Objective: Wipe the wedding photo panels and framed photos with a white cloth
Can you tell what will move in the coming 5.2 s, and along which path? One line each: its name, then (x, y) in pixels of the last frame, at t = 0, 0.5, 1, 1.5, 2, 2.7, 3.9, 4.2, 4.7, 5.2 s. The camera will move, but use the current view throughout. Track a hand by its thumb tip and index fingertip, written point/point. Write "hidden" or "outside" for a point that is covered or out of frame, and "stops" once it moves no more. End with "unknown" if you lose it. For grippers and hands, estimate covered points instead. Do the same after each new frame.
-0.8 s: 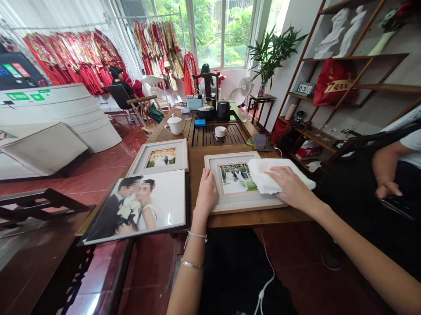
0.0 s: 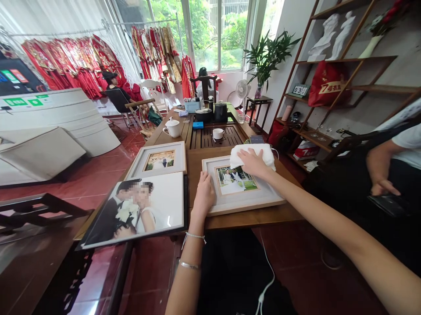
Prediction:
white cloth: (252, 157) (225, 167) (226, 165) (226, 172) (236, 190) (266, 172) (249, 173) (251, 155) (259, 184) (259, 171)
right hand: (245, 165)/(235, 155) (233, 180)/(214, 171) (216, 171)/(211, 160) (213, 174)/(211, 169) (243, 207)/(221, 197) (270, 187)/(251, 172) (254, 184)/(241, 173) (251, 165)/(243, 155) (266, 199)/(250, 182) (263, 188)/(250, 173)

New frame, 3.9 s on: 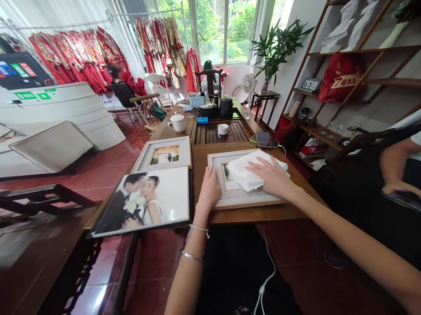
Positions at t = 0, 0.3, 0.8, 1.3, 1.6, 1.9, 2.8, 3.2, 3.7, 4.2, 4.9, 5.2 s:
white cloth: (255, 170) (257, 151) (265, 181) (265, 167) (259, 149) (249, 160) (263, 163) (243, 155) (270, 197) (262, 162) (231, 163) (249, 188)
right hand: (260, 180)/(246, 170) (257, 161)/(249, 151) (272, 196)/(256, 178) (269, 185)/(256, 169) (254, 158)/(250, 150) (248, 171)/(241, 160) (266, 175)/(257, 162) (244, 168)/(234, 156) (289, 215)/(258, 197) (264, 174)/(252, 162) (238, 176)/(223, 164) (268, 201)/(241, 188)

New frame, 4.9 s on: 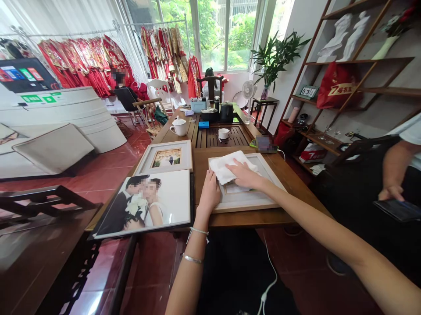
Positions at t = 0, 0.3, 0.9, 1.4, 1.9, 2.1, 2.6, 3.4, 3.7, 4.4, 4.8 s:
white cloth: (232, 167) (249, 192) (248, 167) (237, 172) (251, 198) (270, 196) (267, 164) (270, 193) (260, 163) (255, 192) (276, 188)
left hand: (216, 182)/(221, 168) (215, 183)/(217, 171) (214, 183)/(217, 172) (213, 175)/(217, 176) (218, 175)/(219, 171) (215, 182)/(216, 170) (214, 184)/(220, 172) stops
right hand: (238, 179)/(224, 168) (268, 205)/(241, 192) (246, 176)/(235, 161) (235, 185)/(218, 173) (261, 215)/(236, 207) (282, 213)/(258, 201) (276, 177)/(265, 164) (287, 206)/(260, 191) (264, 174)/(254, 164) (271, 203)/(247, 194) (289, 201)/(263, 192)

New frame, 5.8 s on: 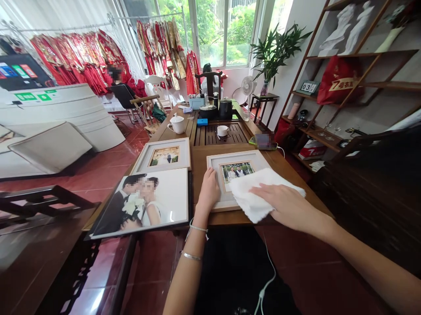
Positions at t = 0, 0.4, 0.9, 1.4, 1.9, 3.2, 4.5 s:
white cloth: (262, 192) (273, 178) (253, 151) (254, 185) (263, 183) (282, 192) (251, 185)
right hand: (277, 204)/(251, 192) (285, 194)/(264, 177) (250, 160)/(242, 151) (263, 198)/(251, 194) (260, 193)/(257, 182) (283, 205)/(270, 201) (262, 199)/(243, 192)

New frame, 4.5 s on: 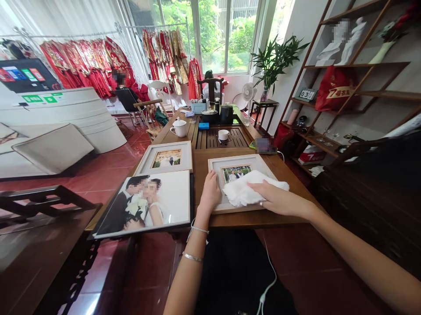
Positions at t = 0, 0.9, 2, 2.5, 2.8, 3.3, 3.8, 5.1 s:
white cloth: (252, 188) (252, 159) (253, 175) (230, 164) (233, 171) (255, 196) (268, 164) (269, 171)
left hand: (215, 183)/(220, 173) (215, 183)/(221, 173) (215, 183)/(220, 175) (215, 182)/(219, 170) (213, 178)/(216, 176) (221, 177)/(220, 172) (214, 186)/(219, 172) (215, 185)/(220, 172)
right hand: (263, 202)/(244, 195) (249, 166)/(242, 158) (257, 185)/(244, 179) (227, 173)/(216, 163) (234, 183)/(219, 175) (268, 209)/(242, 207) (273, 177)/(257, 167) (280, 185)/(257, 177)

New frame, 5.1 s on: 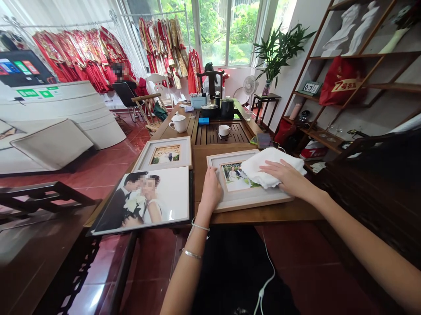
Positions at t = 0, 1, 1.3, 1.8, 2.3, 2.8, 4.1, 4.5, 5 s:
white cloth: (270, 167) (278, 184) (275, 181) (258, 149) (255, 180) (263, 192) (267, 189) (252, 160) (242, 172)
right hand: (281, 182)/(258, 174) (286, 198)/(270, 196) (281, 192)/(268, 190) (253, 155)/(246, 148) (261, 193)/(242, 184) (271, 207)/(246, 194) (273, 197)/(252, 192) (253, 170)/(239, 161) (246, 184)/(229, 176)

